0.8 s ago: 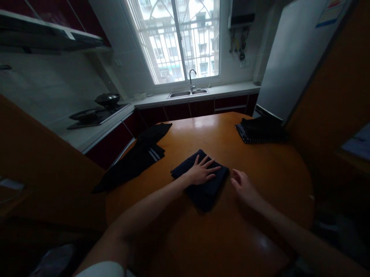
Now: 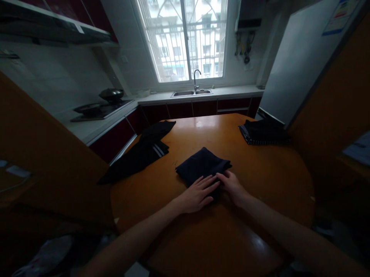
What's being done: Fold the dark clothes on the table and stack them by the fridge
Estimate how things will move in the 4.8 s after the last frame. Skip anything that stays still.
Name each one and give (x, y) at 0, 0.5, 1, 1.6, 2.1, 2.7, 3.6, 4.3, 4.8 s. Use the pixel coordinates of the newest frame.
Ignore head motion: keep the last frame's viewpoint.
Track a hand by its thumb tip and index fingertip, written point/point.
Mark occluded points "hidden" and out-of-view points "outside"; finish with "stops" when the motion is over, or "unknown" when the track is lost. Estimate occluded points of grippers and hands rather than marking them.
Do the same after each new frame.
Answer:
folded navy garment: (203, 172) (255, 162) (297, 150) (268, 117) (256, 124) (260, 125) (265, 126) stops
black shirt with white sleeve stripes: (142, 153) (142, 153) (142, 153) (142, 153) (142, 153) (142, 153) (142, 153) (179, 168) (166, 164)
left hand: (213, 200)/(220, 184) (210, 161)/(210, 154) (269, 152)/(263, 148) (256, 117)/(254, 110) (258, 126)/(255, 120) (240, 130)/(239, 125) (162, 156)/(163, 155) (221, 173)/(218, 169) (99, 172)/(97, 170)
right hand: (216, 175)/(216, 173) (250, 142)/(248, 135) (309, 125)/(302, 120) (281, 107)/(283, 106) (263, 116)/(264, 112) (275, 113)/(271, 110) (214, 153)/(213, 151) (225, 147)/(222, 146) (202, 155)/(199, 153)

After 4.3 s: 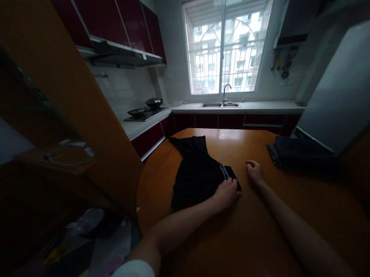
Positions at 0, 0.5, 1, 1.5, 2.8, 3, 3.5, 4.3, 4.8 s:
black shirt with white sleeve stripes: (197, 175) (185, 169) (188, 174) (225, 213) (221, 192) (214, 194) (209, 209) (210, 208) (217, 191)
left hand: (239, 193)/(236, 187) (136, 163)/(135, 161) (173, 169)/(177, 165) (209, 190)/(203, 192) (198, 168)/(202, 166) (189, 176)/(194, 179) (201, 161)/(202, 159) (198, 152)/(200, 151) (200, 139)/(200, 132)
right hand: (248, 165)/(244, 163) (220, 168)/(218, 165) (226, 168)/(224, 165) (314, 217)/(313, 216) (253, 167)/(252, 161) (247, 178)/(242, 174) (224, 161)/(227, 163) (228, 155)/(226, 153) (240, 139)/(242, 132)

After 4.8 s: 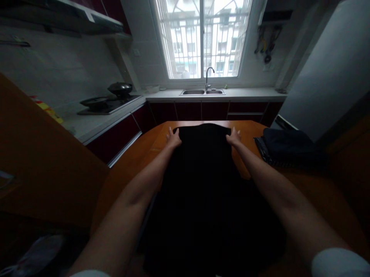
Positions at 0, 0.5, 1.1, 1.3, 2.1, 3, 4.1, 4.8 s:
black shirt with white sleeve stripes: (205, 192) (205, 197) (212, 205) (215, 214) (213, 214) (209, 206) (212, 183) (216, 186)
left hand: (182, 138)/(180, 129) (158, 199)/(161, 186) (141, 221)/(147, 208) outside/(193, 275) (194, 193)/(193, 180) unknown
right hand: (228, 135)/(230, 126) (259, 181)/(257, 175) (293, 208)/(289, 197) (280, 265)/(269, 249) (240, 198)/(241, 183) (243, 157)/(242, 154) (223, 162)/(224, 154) (254, 191)/(251, 182)

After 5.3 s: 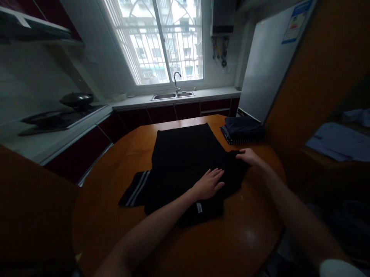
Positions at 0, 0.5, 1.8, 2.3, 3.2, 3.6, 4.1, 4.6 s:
left hand: (224, 183)/(226, 170) (210, 168)/(214, 163) (132, 196)/(126, 197) (158, 164)/(158, 167) (175, 184)/(174, 181) (176, 178)/(176, 179) (169, 173)/(166, 164) (178, 178)/(179, 167)

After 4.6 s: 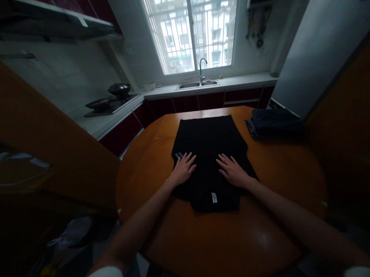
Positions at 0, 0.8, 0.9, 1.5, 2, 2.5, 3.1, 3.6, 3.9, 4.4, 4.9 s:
black shirt with white sleeve stripes: (210, 157) (210, 157) (210, 157) (210, 156) (210, 156) (210, 155) (210, 158) (210, 169) (208, 157) (208, 152) (208, 150)
left hand: (196, 166)/(198, 157) (196, 192)/(200, 189) (195, 182)/(199, 180) (207, 194)/(210, 175) (176, 198)/(184, 185) (175, 189)/(188, 186) (171, 195)/(181, 190) (166, 198)/(170, 199) (180, 154)/(180, 156) (181, 144)/(181, 145) (203, 153)/(204, 143)
right hand: (221, 168)/(216, 159) (232, 188)/(227, 185) (230, 177)/(226, 175) (223, 190)/(218, 172) (250, 191)/(241, 176) (253, 186)/(239, 182) (256, 187)/(247, 187) (262, 193)/(257, 194) (235, 151)/(237, 153) (230, 140)/(231, 141) (209, 150)/(208, 142)

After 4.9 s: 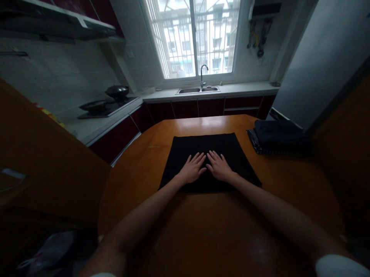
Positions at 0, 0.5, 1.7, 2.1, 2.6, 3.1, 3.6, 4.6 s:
black shirt with white sleeve stripes: (208, 163) (208, 165) (210, 192) (207, 188) (209, 189) (210, 187) (209, 188) (206, 192)
left hand: (203, 166)/(204, 155) (173, 186)/(177, 173) (164, 177)/(164, 176) (173, 169)/(174, 163) (199, 216)/(205, 197) (184, 187)/(184, 174) (214, 185)/(212, 172) (212, 183)/(212, 174)
right hand: (209, 163)/(209, 153) (243, 168)/(239, 157) (249, 164)/(249, 163) (236, 164)/(237, 157) (219, 212)/(214, 192) (234, 183)/(233, 169) (218, 180)/(218, 168) (241, 175)/(238, 169)

